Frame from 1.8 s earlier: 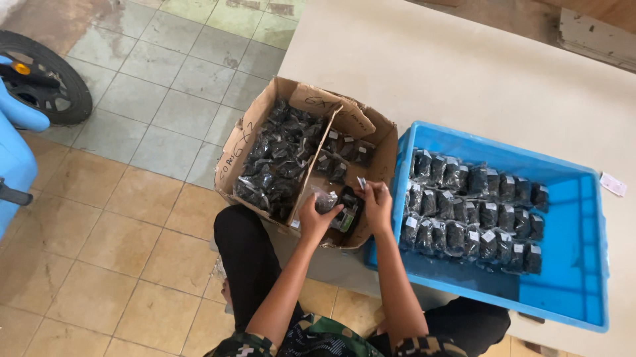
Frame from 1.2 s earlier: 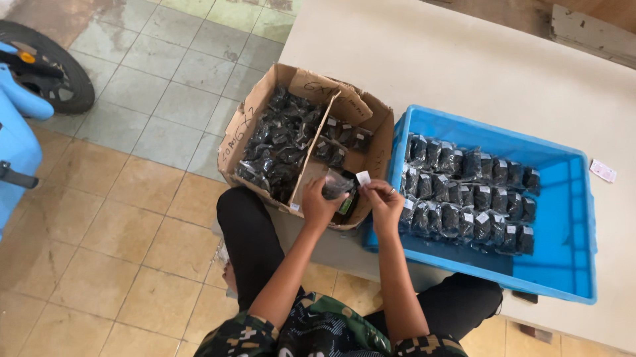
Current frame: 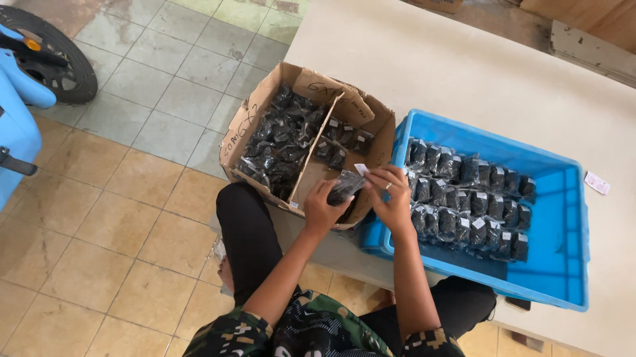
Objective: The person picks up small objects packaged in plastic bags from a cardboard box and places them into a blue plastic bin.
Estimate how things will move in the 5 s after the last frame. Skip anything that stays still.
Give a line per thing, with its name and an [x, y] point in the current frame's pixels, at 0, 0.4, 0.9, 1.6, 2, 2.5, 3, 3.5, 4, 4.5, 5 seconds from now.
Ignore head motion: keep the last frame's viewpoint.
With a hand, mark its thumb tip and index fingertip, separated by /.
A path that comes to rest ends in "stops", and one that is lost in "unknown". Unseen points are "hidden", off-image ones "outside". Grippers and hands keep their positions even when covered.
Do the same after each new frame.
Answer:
small white paper label: [362, 170] [354, 179] [352, 185] [345, 190] [344, 190] [341, 189] [337, 191] [338, 192] [339, 194] [340, 196] [341, 200]
left hand: [351, 202]/[340, 186] [349, 198]/[341, 186] [350, 202]/[342, 187] [357, 202]/[342, 181] [355, 202]/[338, 174] [353, 197]/[337, 172] [349, 198]/[334, 173] [353, 184]/[354, 182] [347, 180]/[344, 167] [342, 187]/[343, 182] [346, 185]/[345, 185]
right hand: [367, 185]/[366, 180] [355, 196]/[361, 189] [360, 192]/[369, 197] [354, 198]/[355, 197] [349, 193]/[362, 198] [346, 191]/[357, 194] [347, 197]/[354, 188] [363, 195]/[358, 178] [358, 188]/[358, 177] [364, 182]/[361, 180] [356, 189]/[357, 183]

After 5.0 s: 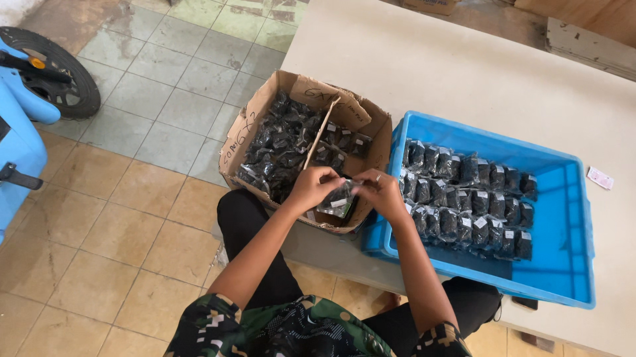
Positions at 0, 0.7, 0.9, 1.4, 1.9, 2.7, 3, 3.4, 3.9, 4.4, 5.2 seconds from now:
black part in clear plastic bag: [338, 198] [340, 196] [339, 189] [330, 171] [325, 169] [339, 184] [343, 199] [345, 206] [339, 205] [339, 195] [338, 194]
small white paper label: [338, 203] [339, 197] [339, 191] [328, 175] [325, 172] [335, 186] [343, 202] hidden hidden hidden hidden
blue and silver stapler: hidden hidden hidden hidden hidden [373, 162] [369, 172] [362, 176] [365, 182] [370, 191] [378, 177]
left hand: [342, 188]/[341, 188] [341, 185]/[338, 184] [341, 182]/[338, 182] [330, 161]/[330, 163] [326, 160]/[325, 163] [340, 177]/[339, 180] [349, 189]/[349, 192] [347, 196]/[350, 199] [344, 196]/[348, 196] [337, 191]/[343, 191] [335, 190]/[338, 191]
right hand: [352, 191]/[353, 185] [354, 183]/[350, 187] [349, 174]/[344, 175] [345, 150]/[337, 157] [337, 191]/[337, 181] [399, 150]/[379, 157] [402, 163]/[377, 169] [393, 168]/[365, 174] [396, 162]/[381, 172] [381, 162]/[375, 175] [405, 169]/[390, 166]

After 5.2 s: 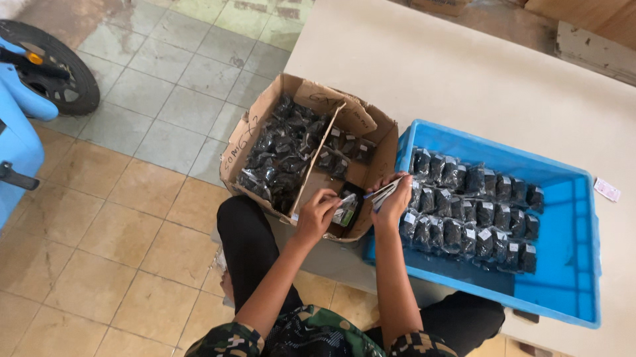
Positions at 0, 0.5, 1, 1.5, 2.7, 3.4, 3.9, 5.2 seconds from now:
black part in clear plastic bag: [344, 209] [346, 219] [347, 222] [349, 221] [350, 194] [349, 191] [345, 188] [335, 184]
small white paper label: hidden hidden hidden hidden [353, 203] [349, 198] [343, 194] [339, 191]
blue and silver stapler: [385, 191] [365, 199] [367, 205] [368, 194] [377, 194] [364, 207] [360, 207] [345, 216]
left hand: [341, 205]/[344, 206] [347, 213]/[349, 214] [352, 214]/[353, 212] [351, 210]/[355, 210] [360, 208]/[352, 189] [356, 215]/[346, 197] [346, 204]/[333, 185] [348, 202]/[337, 192]
right hand: [413, 184]/[398, 180] [395, 190]/[370, 198] [395, 197]/[370, 206] [397, 184]/[369, 197] [366, 184]/[367, 186] [347, 201]/[352, 198] [342, 204]/[352, 193] [333, 214]/[340, 206]

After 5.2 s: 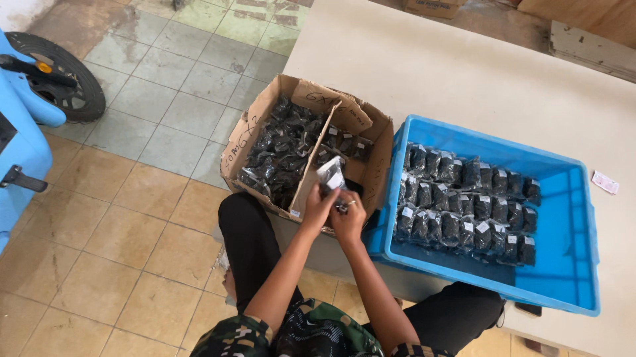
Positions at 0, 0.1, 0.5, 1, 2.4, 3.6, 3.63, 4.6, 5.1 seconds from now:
black part in clear plastic bag: [331, 176] [329, 175] [333, 181] [341, 177] [355, 166] stops
small white paper label: [335, 181] [333, 182] [335, 186] [341, 182] [356, 164] stops
blue and silver stapler: [342, 206] [342, 208] [347, 201] [356, 196] [357, 179] [338, 200] [338, 201] [343, 195] [340, 208]
left hand: [343, 192]/[334, 184] [330, 183]/[329, 180] [340, 187]/[329, 178] [342, 198]/[336, 159] [352, 157]/[355, 155] [336, 200]/[335, 197] [336, 200]/[335, 197] [336, 201]/[335, 198] [329, 171]/[333, 166]
right hand: [331, 205]/[336, 197] [330, 204]/[335, 196] [336, 193]/[341, 189] [346, 186]/[352, 184] [350, 162]/[356, 160] [340, 197]/[337, 188] [337, 201]/[335, 196] [346, 197]/[350, 197] [331, 174]/[333, 166]

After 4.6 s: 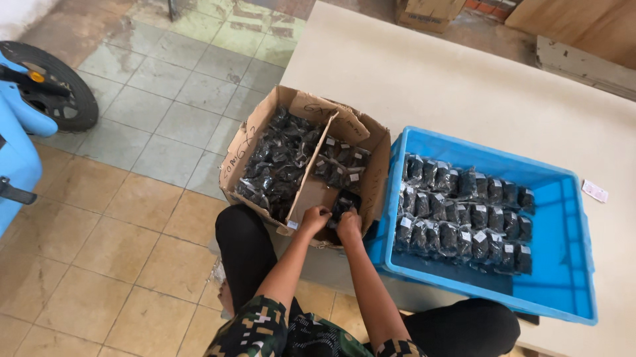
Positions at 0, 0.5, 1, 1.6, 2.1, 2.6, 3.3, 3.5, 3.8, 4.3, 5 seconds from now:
blue and silver stapler: [341, 210] [337, 223] [337, 223] [337, 223] [337, 223] [337, 223] [337, 223] [337, 223] [337, 223] [340, 219] [345, 213]
black part in clear plastic bag: hidden hidden hidden [260, 175] [293, 180] [327, 183] [340, 205] [342, 206] [343, 205] [333, 205] [319, 201]
left hand: [334, 217]/[333, 214] [327, 188]/[331, 183] [263, 162]/[264, 162] [270, 170]/[265, 175] [261, 165]/[267, 167] [341, 188]/[336, 179] [346, 202]/[342, 196] [343, 194]/[343, 196] [344, 196]/[344, 194] [332, 188]/[330, 196] [323, 186]/[322, 195]
right hand: [343, 213]/[348, 213] [329, 190]/[331, 183] [248, 168]/[248, 155] [254, 194]/[264, 180] [296, 194]/[306, 187] [330, 217]/[341, 202] [352, 199]/[351, 199] [359, 195]/[354, 198] [359, 195]/[354, 201] [345, 191]/[346, 192] [340, 216]/[344, 215]

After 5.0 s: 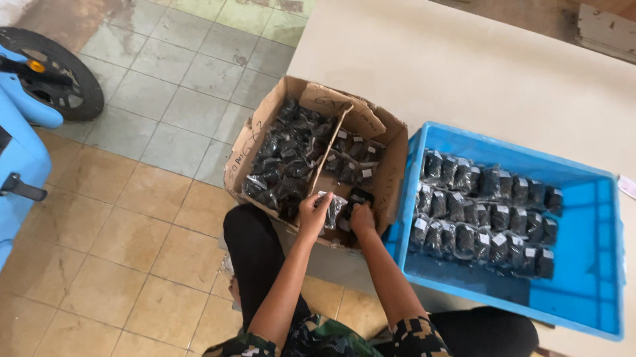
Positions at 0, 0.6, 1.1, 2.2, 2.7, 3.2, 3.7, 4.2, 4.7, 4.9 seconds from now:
blue and silver stapler: [358, 210] [389, 218] [380, 212] [370, 208] [369, 213] [387, 212] [385, 217] [397, 214] [399, 208] [400, 205]
black part in clear plastic bag: [332, 208] [346, 224] [367, 208] [358, 204] [357, 209] [352, 221] [352, 229] [363, 225] [364, 219] [365, 216]
left hand: [336, 193]/[335, 202] [340, 214]/[342, 218] [362, 203]/[361, 199] [357, 197]/[362, 198] [356, 201]/[362, 203] [346, 205]/[349, 209] [354, 218]/[356, 219] [365, 222]/[365, 219] [366, 213]/[372, 213] [370, 211]/[372, 209]
right hand: [353, 215]/[357, 214] [400, 227]/[401, 238] [372, 221]/[380, 213] [366, 214]/[376, 215] [365, 218]/[376, 218] [371, 213]/[383, 210] [367, 220]/[380, 205] [379, 215]/[395, 202] [380, 209]/[397, 198] [383, 206]/[399, 198]

